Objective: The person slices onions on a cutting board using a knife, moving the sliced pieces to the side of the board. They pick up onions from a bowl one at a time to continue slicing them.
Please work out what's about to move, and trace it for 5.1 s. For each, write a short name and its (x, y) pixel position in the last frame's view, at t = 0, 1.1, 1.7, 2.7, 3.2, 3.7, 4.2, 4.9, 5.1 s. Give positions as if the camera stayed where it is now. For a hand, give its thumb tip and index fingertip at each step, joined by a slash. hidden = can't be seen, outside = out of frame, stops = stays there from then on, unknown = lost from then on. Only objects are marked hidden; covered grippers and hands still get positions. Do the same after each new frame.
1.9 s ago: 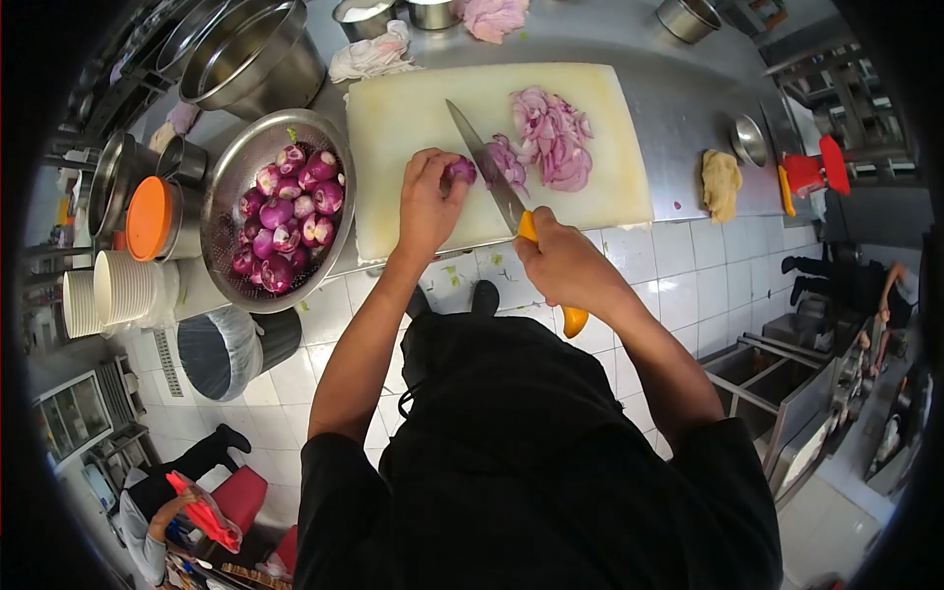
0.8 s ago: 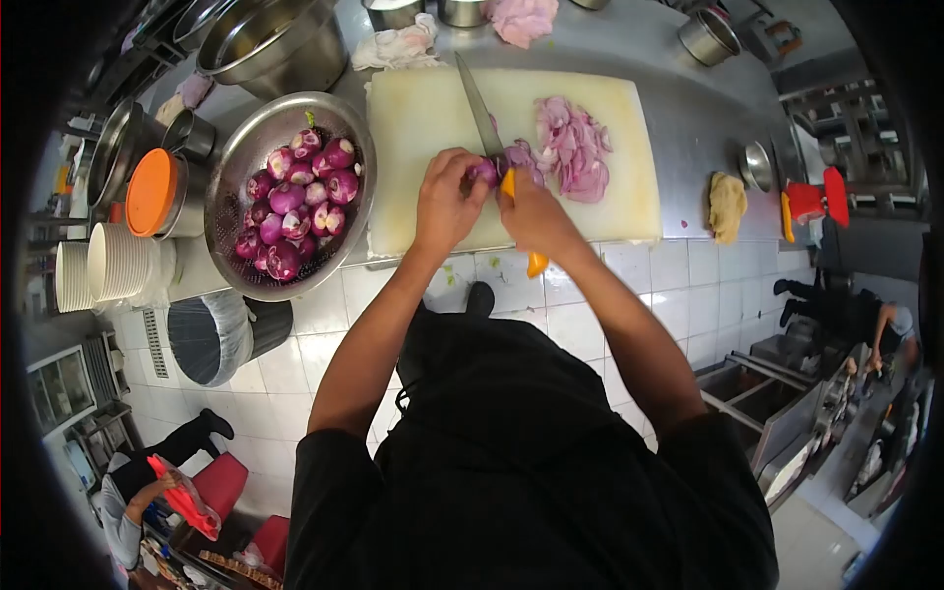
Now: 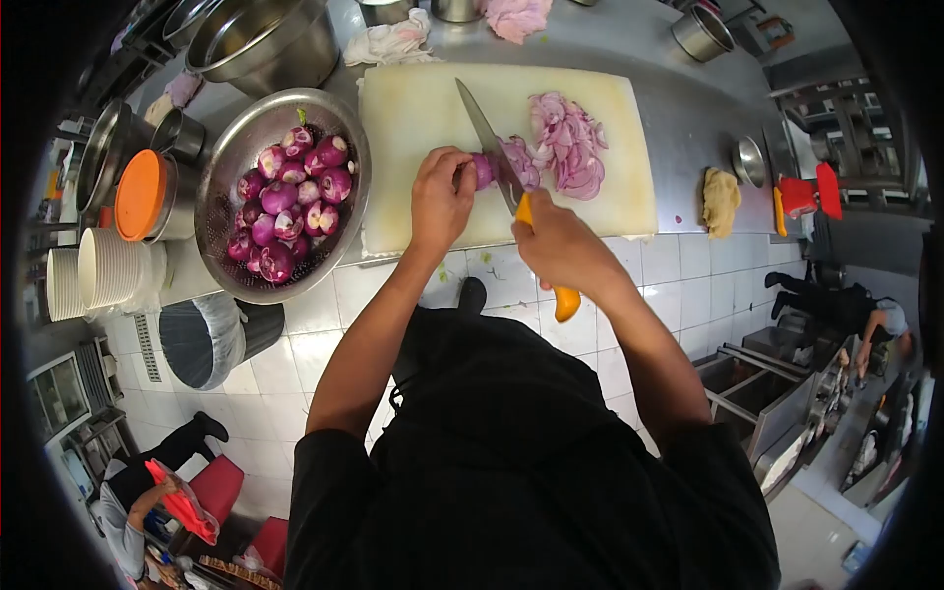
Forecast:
chef's knife with orange handle: (510, 189) (510, 192) (498, 154) (497, 167) (503, 198) (510, 203) (511, 199) (510, 190) (500, 183)
left hand: (470, 167)/(468, 162) (467, 164)/(466, 158) (480, 172)/(488, 157) (474, 176)/(472, 176) (476, 181)/(473, 178) (476, 178)/(474, 176) (478, 178)/(476, 177) (471, 156)/(467, 156) (471, 160)/(467, 157)
right hand: (520, 225)/(534, 218) (520, 224)/(534, 221) (510, 192)/(526, 180) (508, 210)/(520, 201) (514, 244)/(526, 234) (520, 242)/(535, 231) (524, 239)/(538, 230) (525, 229)/(535, 222) (512, 224)/(523, 212)

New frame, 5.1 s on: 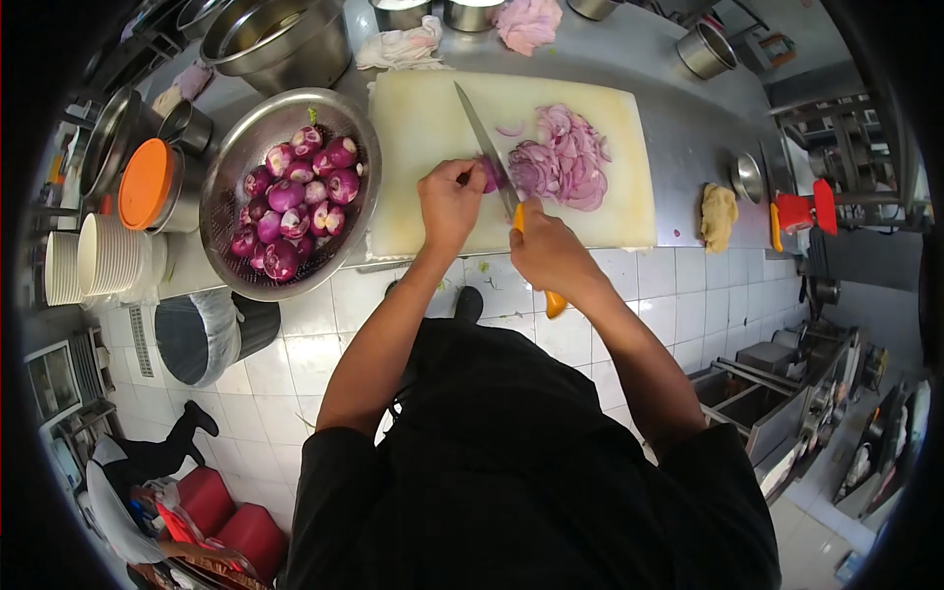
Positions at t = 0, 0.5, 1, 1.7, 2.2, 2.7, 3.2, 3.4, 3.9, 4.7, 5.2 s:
chef's knife with orange handle: (506, 192) (511, 195) (507, 180) (508, 180) (487, 159) (502, 185) (507, 185) (508, 191) (507, 189) (516, 153) (532, 180)
left hand: (478, 168)/(475, 165) (478, 167)/(476, 166) (479, 168)/(476, 166) (480, 165)/(475, 163) (477, 162)/(471, 160) (477, 168)/(475, 168) (478, 167)/(476, 167) (478, 166)/(476, 166) (478, 165)/(475, 166) (481, 166)/(479, 159) (394, 248)/(390, 234)
right hand: (517, 232)/(528, 221) (521, 234)/(533, 227) (517, 218)/(528, 210) (518, 214)/(530, 208) (499, 197)/(510, 182) (514, 223)/(526, 215) (520, 223)/(528, 215) (521, 226)/(529, 222) (524, 227)/(532, 221) (527, 201)/(537, 189) (538, 213)/(549, 198)

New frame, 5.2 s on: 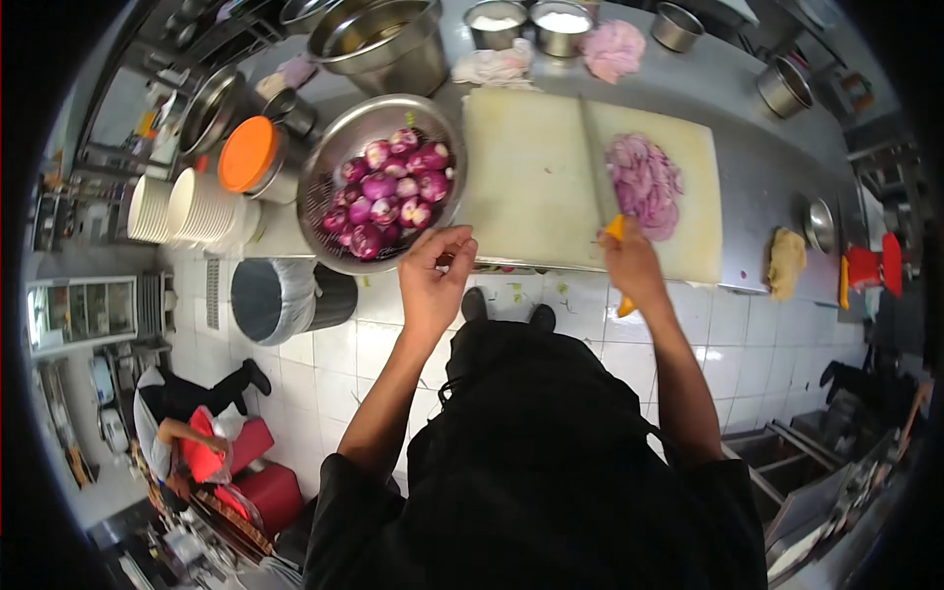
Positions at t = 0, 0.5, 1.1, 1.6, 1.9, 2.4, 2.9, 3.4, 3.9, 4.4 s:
chef's knife with orange handle: (606, 204) (604, 179) (587, 186) (571, 187) (549, 185) (537, 171) (567, 175) (622, 194) (553, 207) (592, 179)
peeled red onion: hidden hidden (511, 184) (528, 169) (530, 167) (532, 169) (546, 164) (558, 159) (508, 206) (552, 171)
left hand: (468, 244)/(467, 232) (382, 250)/(355, 217) (503, 204)/(503, 159) (523, 178)/(520, 154) (522, 173)/(517, 161) (528, 179)/(518, 163) (515, 157)/(513, 131) (558, 172)/(567, 151) (507, 227)/(511, 209) (553, 180)/(551, 163)
right hand: (608, 235)/(621, 223) (609, 220)/(620, 210) (590, 219)/(604, 207) (572, 227)/(590, 217) (556, 224)/(572, 215) (548, 214)/(558, 201) (571, 208)/(582, 202) (615, 225)/(617, 230) (552, 239)/(563, 240) (595, 212)/(610, 204)

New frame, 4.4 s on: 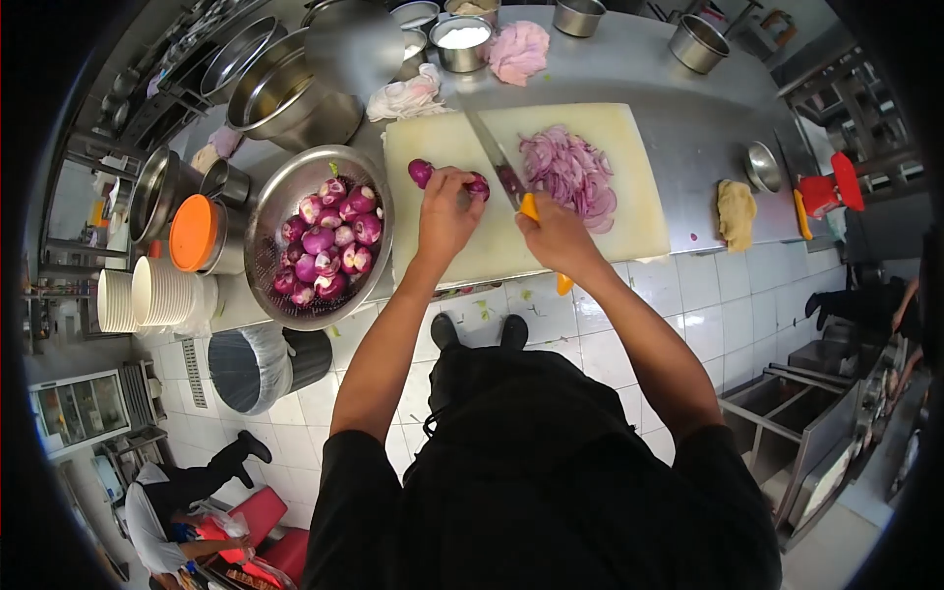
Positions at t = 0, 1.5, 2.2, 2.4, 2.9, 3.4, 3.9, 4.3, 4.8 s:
chef's knife with orange handle: (513, 186) (489, 177) (486, 180) (487, 182) (493, 189) (479, 167) (486, 188) (499, 168) (511, 216)
right hand: (522, 217)/(537, 206) (497, 211)/(510, 201) (502, 219)/(510, 210) (503, 219)/(512, 209) (504, 220)/(517, 210) (493, 205)/(503, 196) (500, 229)/(512, 214) (515, 200)/(525, 185) (525, 252)/(536, 241)

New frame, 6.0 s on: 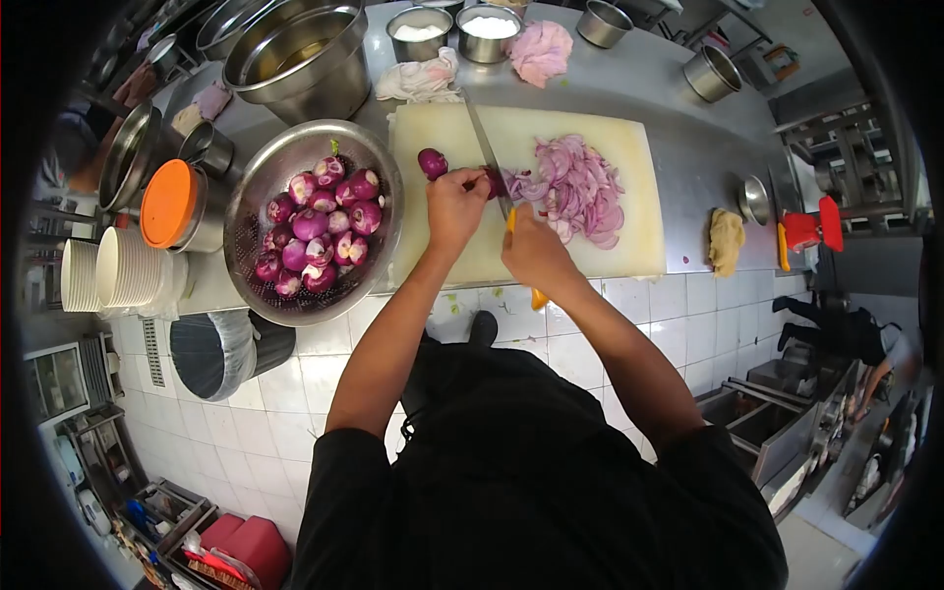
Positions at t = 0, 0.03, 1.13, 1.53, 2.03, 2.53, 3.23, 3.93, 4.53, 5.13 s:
chef's knife with orange handle: (500, 189) (498, 185) (509, 197) (492, 159) (505, 197) (510, 199) (491, 177) (505, 202) (527, 224) (512, 199)
dark red onion half: (432, 162) (432, 162) (432, 162) (432, 162) (432, 162) (432, 162) (432, 162) (453, 171) (477, 182) (478, 183)
left hand: (482, 176)/(481, 172) (482, 175)/(481, 170) (482, 177)/(483, 174) (485, 176)/(483, 172) (483, 178)/(483, 176) (483, 178)/(482, 176) (482, 176)/(483, 172) (459, 175)/(454, 153) (479, 186)/(477, 173) (474, 181)/(473, 168)
right hand: (512, 229)/(522, 215) (509, 223)/(519, 210) (521, 237)/(530, 230) (504, 204)/(513, 189) (514, 237)/(526, 229) (524, 237)/(532, 225) (500, 223)/(510, 208) (517, 238)/(527, 225) (536, 261)/(550, 255) (520, 236)/(533, 227)

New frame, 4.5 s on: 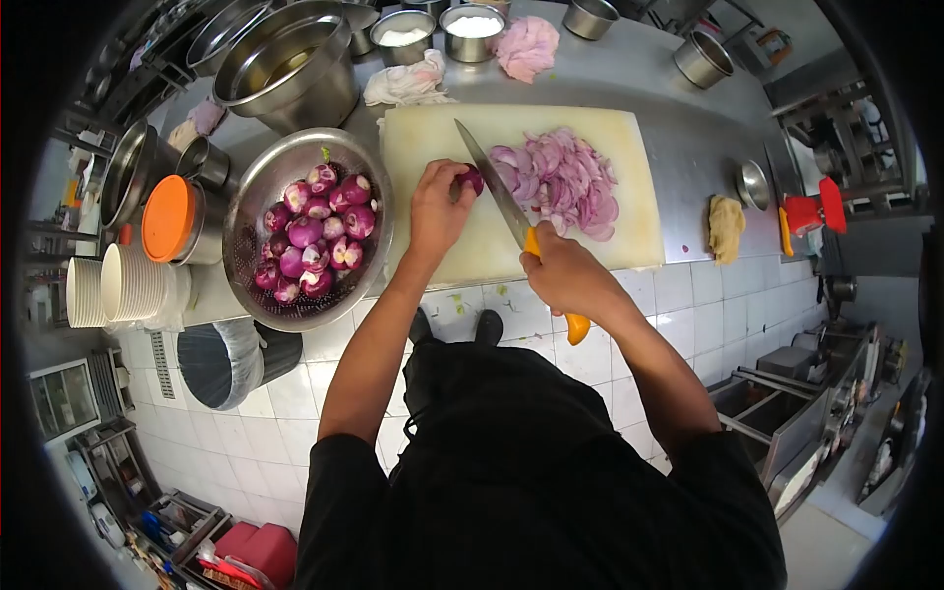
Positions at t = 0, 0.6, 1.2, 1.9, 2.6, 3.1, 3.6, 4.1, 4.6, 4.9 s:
chef's knife with orange handle: (516, 220) (500, 196) (498, 192) (485, 189) (478, 178) (494, 166) (514, 218) (483, 158) (478, 160) (503, 204)
right hand: (526, 256)/(541, 250) (510, 232)/(524, 223) (506, 225)/(518, 217) (495, 229)/(509, 217) (489, 217)/(502, 208) (510, 201)/(517, 192) (527, 255)/(537, 244) (494, 196)/(503, 190) (489, 201)/(499, 192) (518, 240)/(527, 230)

